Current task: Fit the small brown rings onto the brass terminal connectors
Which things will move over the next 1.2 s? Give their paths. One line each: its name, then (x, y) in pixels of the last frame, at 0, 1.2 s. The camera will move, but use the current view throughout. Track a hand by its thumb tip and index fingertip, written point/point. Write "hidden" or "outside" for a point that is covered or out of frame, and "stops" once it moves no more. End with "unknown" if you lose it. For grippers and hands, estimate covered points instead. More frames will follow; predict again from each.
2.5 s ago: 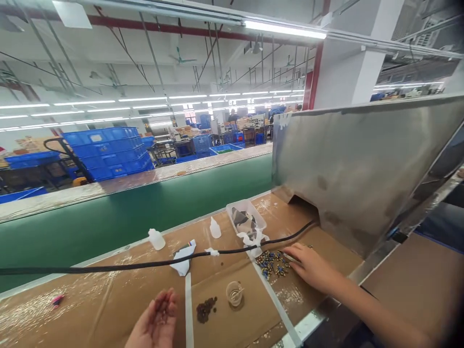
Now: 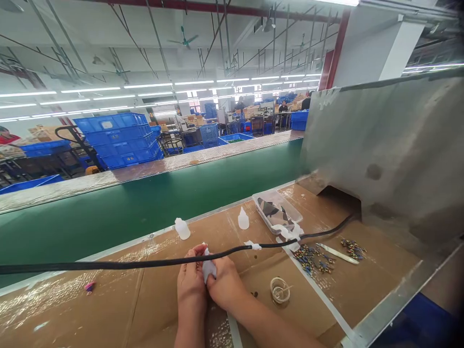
left hand: (193, 248)/(198, 245) (186, 257)/(184, 256)

